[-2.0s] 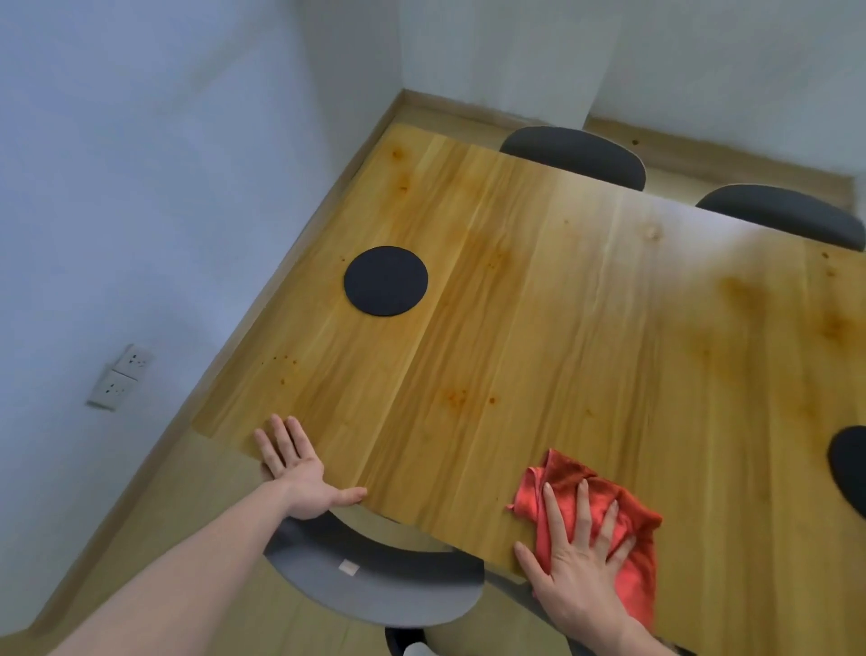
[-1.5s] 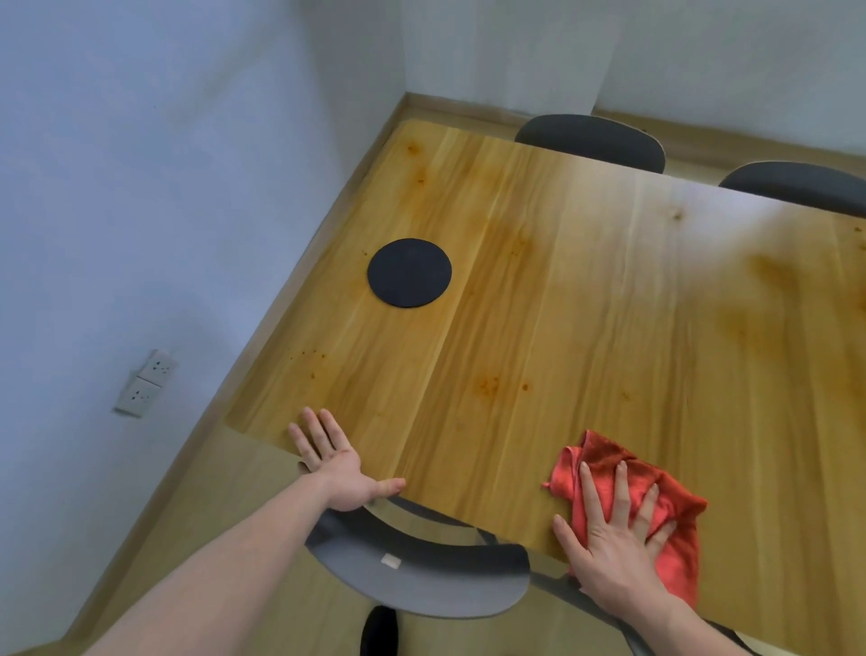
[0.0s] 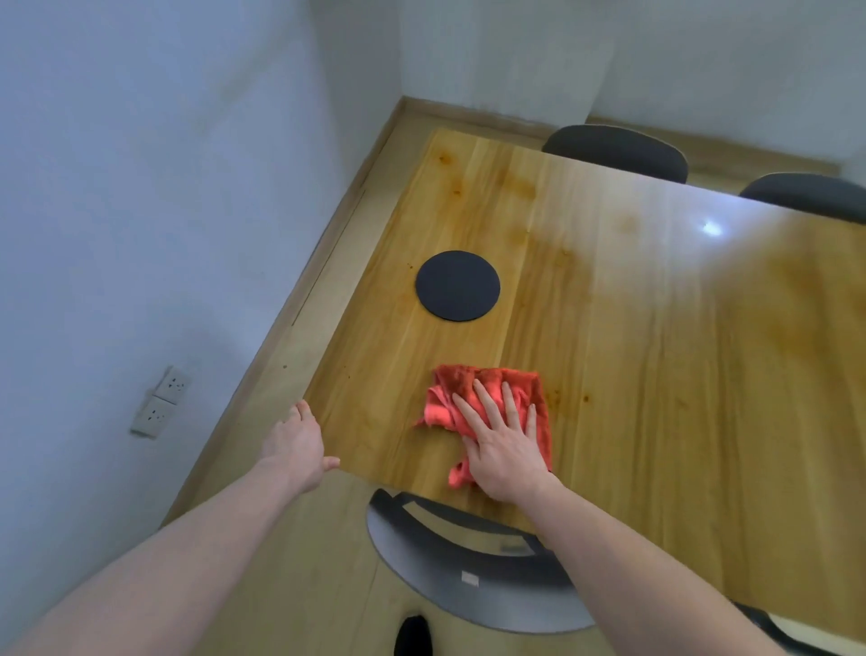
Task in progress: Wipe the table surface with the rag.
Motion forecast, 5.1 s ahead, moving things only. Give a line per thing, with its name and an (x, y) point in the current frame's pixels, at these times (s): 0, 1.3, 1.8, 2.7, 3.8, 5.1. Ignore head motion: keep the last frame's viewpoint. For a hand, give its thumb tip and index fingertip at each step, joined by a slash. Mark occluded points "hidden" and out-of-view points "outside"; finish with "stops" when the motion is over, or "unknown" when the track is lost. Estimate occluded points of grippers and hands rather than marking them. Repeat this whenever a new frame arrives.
red rag: (490, 417) (441, 406) (413, 407) (751, 510) outside (747, 435)
left hand: (341, 458)/(299, 392) (335, 456)/(295, 392) (341, 456)/(299, 394) (597, 503)/(587, 426) (710, 552)/(664, 435) (513, 327)/(492, 296)
right hand: (464, 430)/(458, 390) (414, 421)/(401, 375) (387, 426)/(377, 386) (720, 517)/(719, 467) outside (689, 440)/(708, 402)

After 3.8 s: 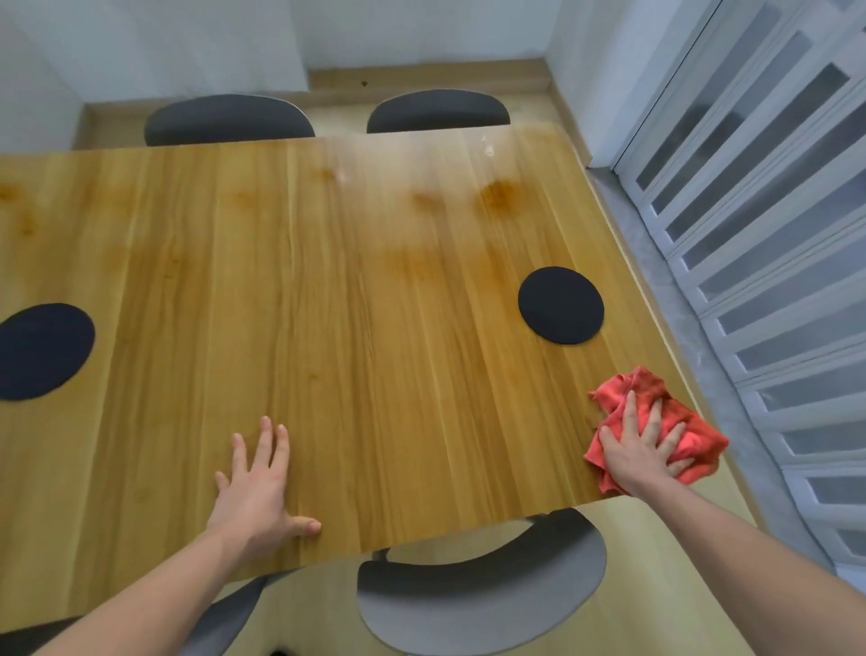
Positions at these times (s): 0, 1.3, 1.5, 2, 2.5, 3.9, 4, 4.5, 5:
red rag: (652, 429) (360, 384) (272, 383) (135, 412) (125, 349) (111, 319) (63, 325) (37, 363) (109, 361)
round black mat: (38, 352) (38, 352) (31, 351) outside outside outside outside outside outside
left hand: (328, 521)/(277, 423) (70, 384)/(44, 355) (35, 395)/(18, 360) outside outside outside stops
right hand: (598, 426)/(626, 395) (318, 411)/(331, 365) (230, 413)/(241, 362) (93, 453)/(93, 398) (87, 381)/(83, 337) (84, 343)/(73, 310) (43, 353)/(12, 325) (23, 388)/outside (89, 389)/(71, 360)

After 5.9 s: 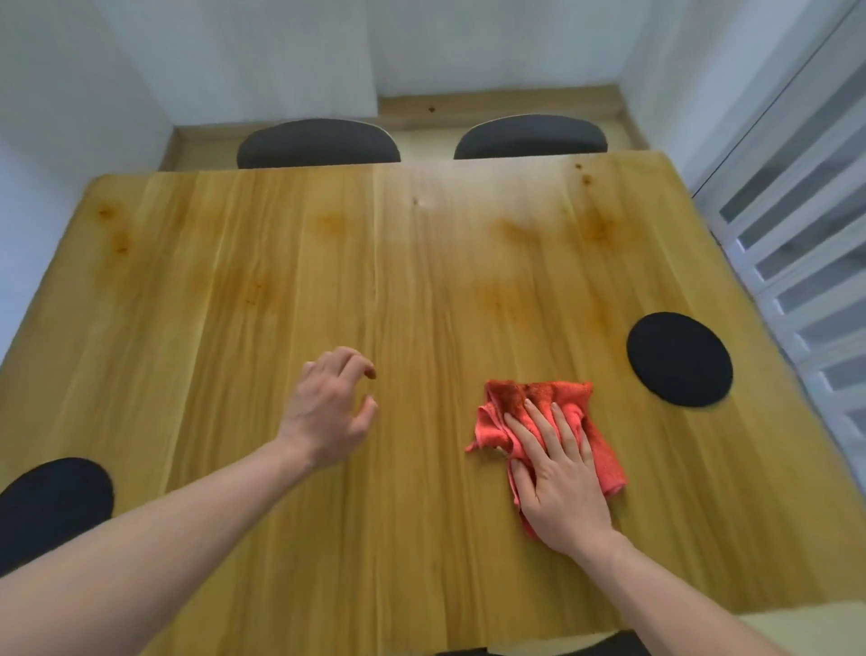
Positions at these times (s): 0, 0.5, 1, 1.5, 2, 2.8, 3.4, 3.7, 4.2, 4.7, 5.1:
red rag: (545, 442) (720, 461) (745, 448) (747, 441) (755, 413) (654, 352) (657, 416) (711, 378) (590, 398) (654, 387) (571, 397)
round black mat: (679, 358) (679, 358) (657, 365) (603, 430) (634, 541) stops
left hand: (371, 398)/(369, 380) (646, 399)/(654, 363) (641, 430)/(649, 385) (594, 467)/(585, 463) (549, 442)/(554, 418) (439, 399)/(429, 356) stops
right hand: (515, 456)/(513, 411) (682, 466)/(686, 427) (694, 438)/(719, 405) (691, 428)/(720, 395) (697, 400)/(718, 370) (605, 355)/(622, 318) (625, 453)/(619, 400) (663, 378)/(680, 345) (559, 418)/(557, 370) (598, 391)/(628, 350) (519, 417)/(542, 364)

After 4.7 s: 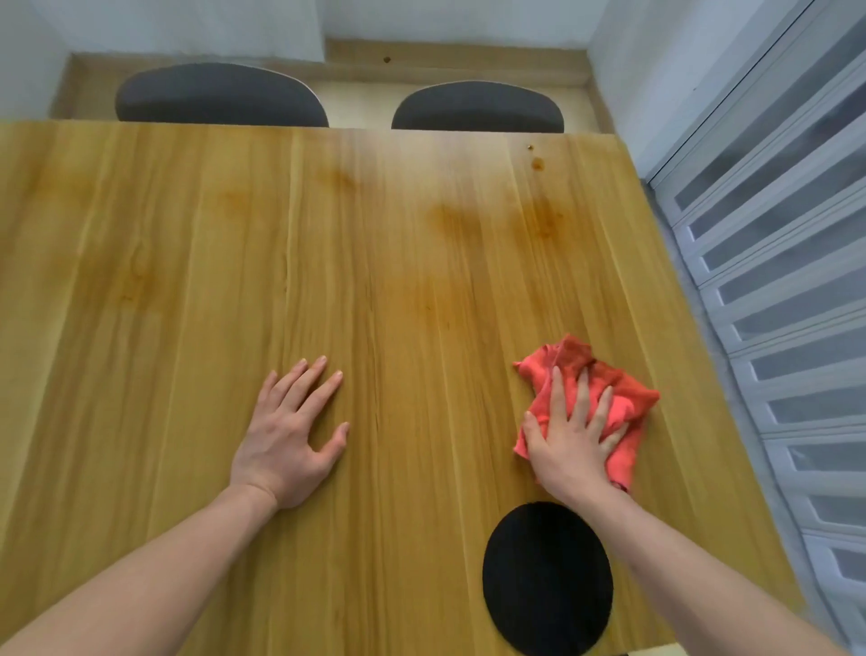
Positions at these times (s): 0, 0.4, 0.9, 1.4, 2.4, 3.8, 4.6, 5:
red rag: (585, 408) (496, 422) (477, 423) (290, 391) outside outside outside outside
left hand: (346, 424)/(337, 372) (349, 424)/(339, 371) (313, 420)/(311, 372) outside outside outside outside outside
right hand: (528, 410)/(561, 365) (440, 441)/(468, 383) (415, 429)/(450, 380) (228, 414)/(258, 355) outside outside outside outside

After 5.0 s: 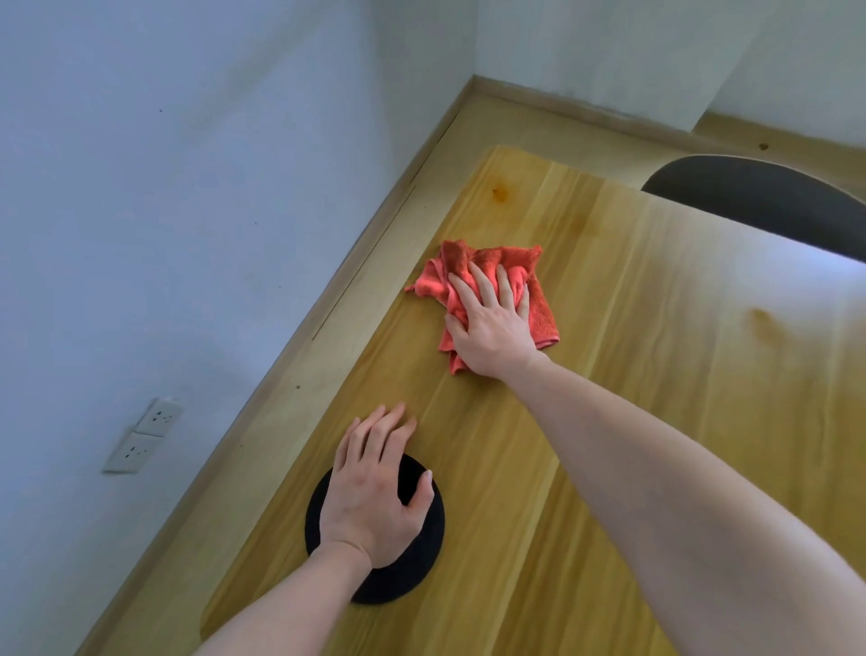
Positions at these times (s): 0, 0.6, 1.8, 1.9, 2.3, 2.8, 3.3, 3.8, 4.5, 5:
red rag: (487, 298) (738, 416) outside outside outside outside outside outside outside outside
left hand: (428, 470)/(413, 424) (456, 471)/(434, 422) outside outside outside outside outside outside outside (804, 446)/(793, 350)
right hand: (448, 312)/(452, 273) (695, 427)/(698, 377) outside outside outside outside outside outside outside outside

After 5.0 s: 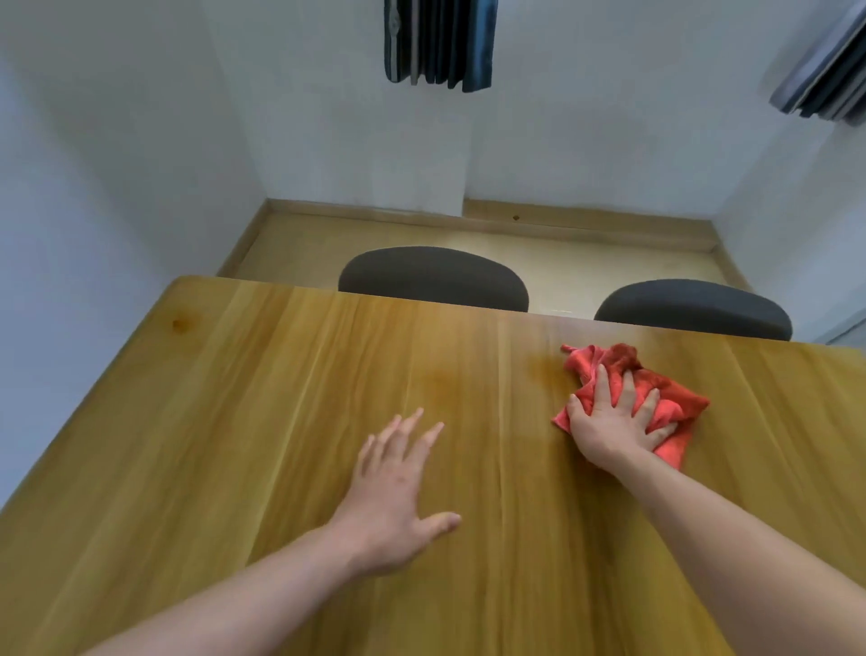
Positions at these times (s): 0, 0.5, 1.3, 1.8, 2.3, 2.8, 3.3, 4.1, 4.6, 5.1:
red rag: (631, 399) (439, 340) (177, 316) (269, 331) (215, 344) (239, 383) (480, 388) outside outside (779, 498)
left hand: (461, 512)/(437, 415) (130, 463)/(47, 416) (132, 480)/(47, 418) (128, 476)/(39, 414) (129, 478)/(46, 416) (127, 476)/(45, 420) (352, 513)/(329, 415) (528, 567)/(502, 429) (525, 562)/(501, 427) (523, 562)/(491, 431)
right hand: (569, 394)/(602, 365) (385, 340)/(418, 311) (120, 341)/(137, 302) (232, 350)/(244, 314) (156, 366)/(179, 319) (203, 408)/(208, 367) (448, 404)/(455, 363) (846, 470)/(860, 442) (835, 490)/(861, 468) (702, 479)/(738, 451)

